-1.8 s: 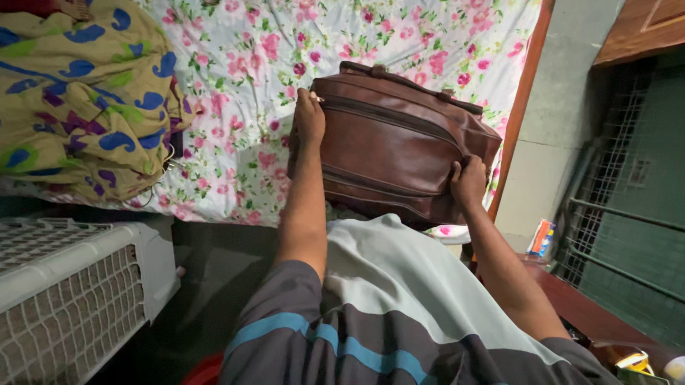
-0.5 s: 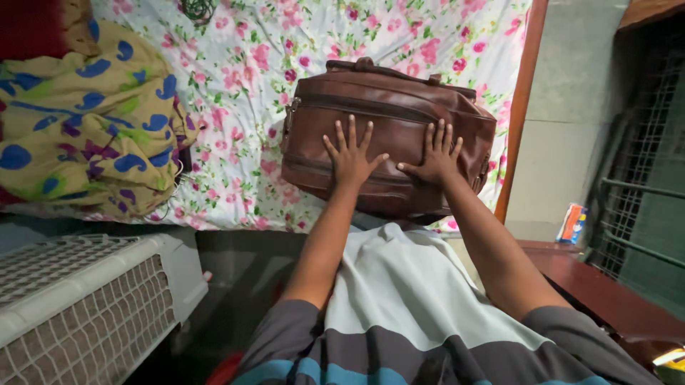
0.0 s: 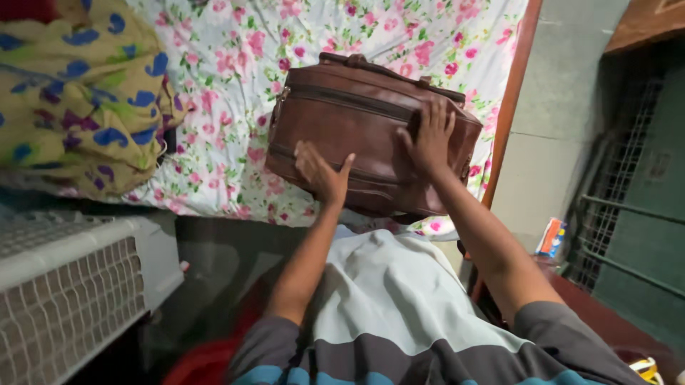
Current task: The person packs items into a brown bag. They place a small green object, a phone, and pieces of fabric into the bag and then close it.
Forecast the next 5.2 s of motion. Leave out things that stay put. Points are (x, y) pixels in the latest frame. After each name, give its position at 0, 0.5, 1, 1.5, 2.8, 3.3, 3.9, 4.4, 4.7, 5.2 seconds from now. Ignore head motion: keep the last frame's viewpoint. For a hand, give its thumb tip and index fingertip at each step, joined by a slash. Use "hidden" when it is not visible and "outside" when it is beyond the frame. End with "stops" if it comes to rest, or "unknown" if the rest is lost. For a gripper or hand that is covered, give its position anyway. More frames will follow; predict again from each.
brown leather duffel bag: (372, 139) (375, 145) (382, 143) (418, 127) (407, 123) (390, 142) (379, 132) (393, 153) stops
left hand: (353, 156)/(310, 139) (345, 185)/(350, 194) (348, 174)/(352, 183) (403, 76)/(390, 78) (332, 179)/(334, 177) (322, 89)/(316, 78) (349, 158)/(336, 132) (333, 87)/(333, 77) (279, 63)/(278, 55) outside
right hand: (399, 132)/(426, 102) (404, 114)/(413, 102) (427, 95)/(440, 104) (424, 188)/(420, 197) (493, 153)/(493, 147) (478, 106)/(483, 105) (384, 174)/(382, 152) (447, 40)/(424, 39) (326, 18)/(331, 4) outside

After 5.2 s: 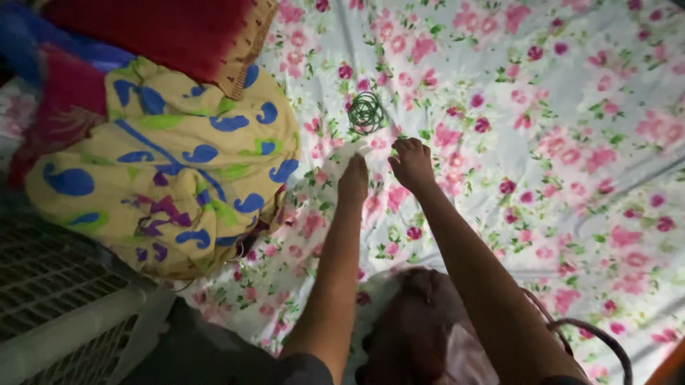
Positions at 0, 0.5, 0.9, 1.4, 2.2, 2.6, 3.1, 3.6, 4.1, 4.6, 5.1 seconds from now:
bunch of green bangles: (365, 111) (354, 122) (350, 131) (350, 137) (356, 156) (356, 157) (424, 197) (470, 363) outside outside outside
left hand: (366, 164)/(361, 150) (363, 188)/(355, 175) (363, 187)/(355, 175) (362, 186)/(354, 174) (364, 187)/(357, 172) (370, 182)/(361, 168) (371, 185)/(365, 173) outside/(478, 384) outside outside outside
right hand: (391, 161)/(394, 147) (362, 121)/(357, 109) (347, 132)/(350, 111) (351, 131)/(356, 112) (360, 145)/(358, 138) (362, 152)/(365, 143) (439, 191)/(443, 183) outside/(499, 373) outside outside outside

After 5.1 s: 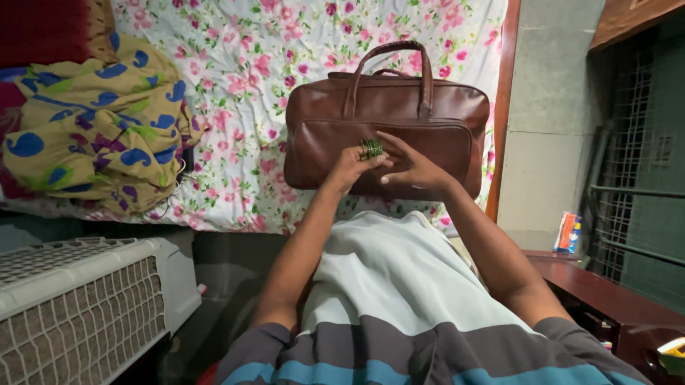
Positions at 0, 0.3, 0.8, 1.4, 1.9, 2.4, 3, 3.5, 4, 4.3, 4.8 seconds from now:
bunch of green bangles: (371, 149) (378, 150) (377, 153) (378, 161) (377, 149) (391, 132) (395, 133) (396, 138) (397, 138) (396, 141) (400, 144)
left hand: (380, 158)/(384, 157) (385, 162)/(392, 156) (385, 159)/(397, 168) (378, 162)/(389, 172) (372, 153)/(377, 149) (291, 140)/(294, 120) (289, 126)/(293, 125) (310, 103)/(313, 100) (322, 109)/(327, 104) (322, 110)/(323, 108) (363, 99)/(363, 101)
right hand: (384, 179)/(377, 134) (383, 174)/(379, 139) (380, 180)/(373, 142) (373, 184)/(367, 150) (368, 168)/(370, 139) (381, 144)/(387, 113) (390, 148)/(394, 114) (388, 151)/(395, 118) (384, 151)/(395, 119) (383, 152)/(396, 121) (386, 155)/(396, 126)

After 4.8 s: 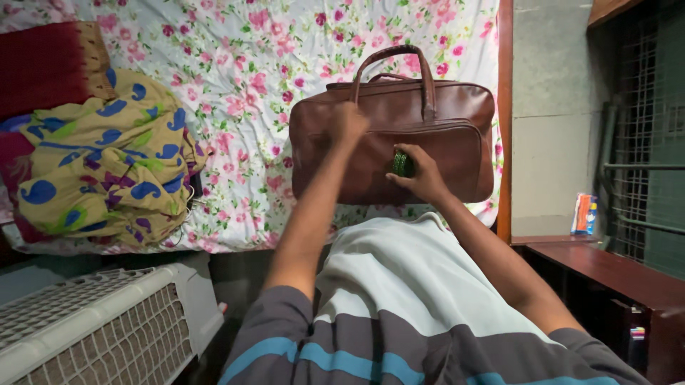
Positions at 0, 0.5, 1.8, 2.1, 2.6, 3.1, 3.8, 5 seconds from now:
bunch of green bangles: (402, 164) (435, 152) (351, 167) hidden hidden hidden hidden hidden
left hand: (359, 118)/(359, 119) (367, 141)/(353, 130) (373, 192)/(371, 189) (374, 195)/(373, 190) (377, 200)/(377, 194) (376, 199)/(376, 195) (375, 198)/(376, 193) (368, 201)/(368, 197)
right hand: (390, 176)/(397, 146) (417, 161)/(432, 135) (377, 184)/(350, 171) (370, 188)/(353, 183) (370, 195)/(362, 189) (367, 193)/(362, 190) (363, 193)/(352, 193) (336, 181)/(328, 172)

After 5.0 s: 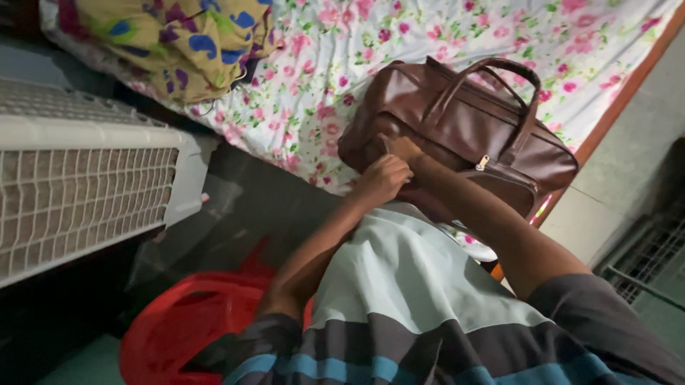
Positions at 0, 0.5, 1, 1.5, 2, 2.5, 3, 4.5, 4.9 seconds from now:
brown leather duffel bag: (457, 144) (456, 142) (459, 142) (458, 143) (458, 142) (458, 141) (457, 143) (461, 141) (477, 140)
left hand: (407, 179)/(409, 175) (409, 177)/(410, 173) (410, 181)/(411, 176) (409, 181)/(411, 178) (412, 178)/(412, 175) (404, 180)/(413, 174) (401, 179)/(412, 173) (405, 169)/(419, 163) (427, 126)/(422, 104)
right hand: (378, 145)/(375, 133) (385, 154)/(380, 135) (385, 151)/(380, 132) (385, 152)/(382, 135) (395, 153)/(390, 140) (416, 144)/(417, 132) (393, 152)/(390, 144) (415, 133)/(417, 132) (449, 126)/(453, 117)

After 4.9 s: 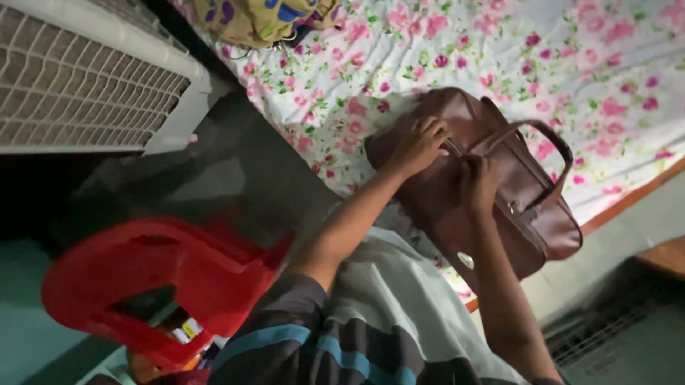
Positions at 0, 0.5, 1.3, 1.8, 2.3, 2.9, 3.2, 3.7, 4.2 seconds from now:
tangled white and black cables: (285, 42) (285, 42) (285, 42) (285, 42) (285, 42) (272, 38) (281, 42) (319, 80) (300, 58)
left hand: (446, 156)/(452, 134) (353, 107)/(356, 112) (309, 29)/(297, 11) (300, 21)/(288, 3) (295, 21)/(288, 8) (273, 19)/(264, 18) (279, 32)/(279, 33) (346, 89)/(344, 88) (306, 53)/(293, 43)
right hand: (465, 164)/(472, 158) (357, 100)/(354, 84) (336, 40)/(324, 16) (337, 42)/(323, 16) (333, 41)/(322, 14) (332, 41)/(324, 19) (329, 65)/(325, 48) (354, 111)/(357, 107) (347, 79)/(348, 75)

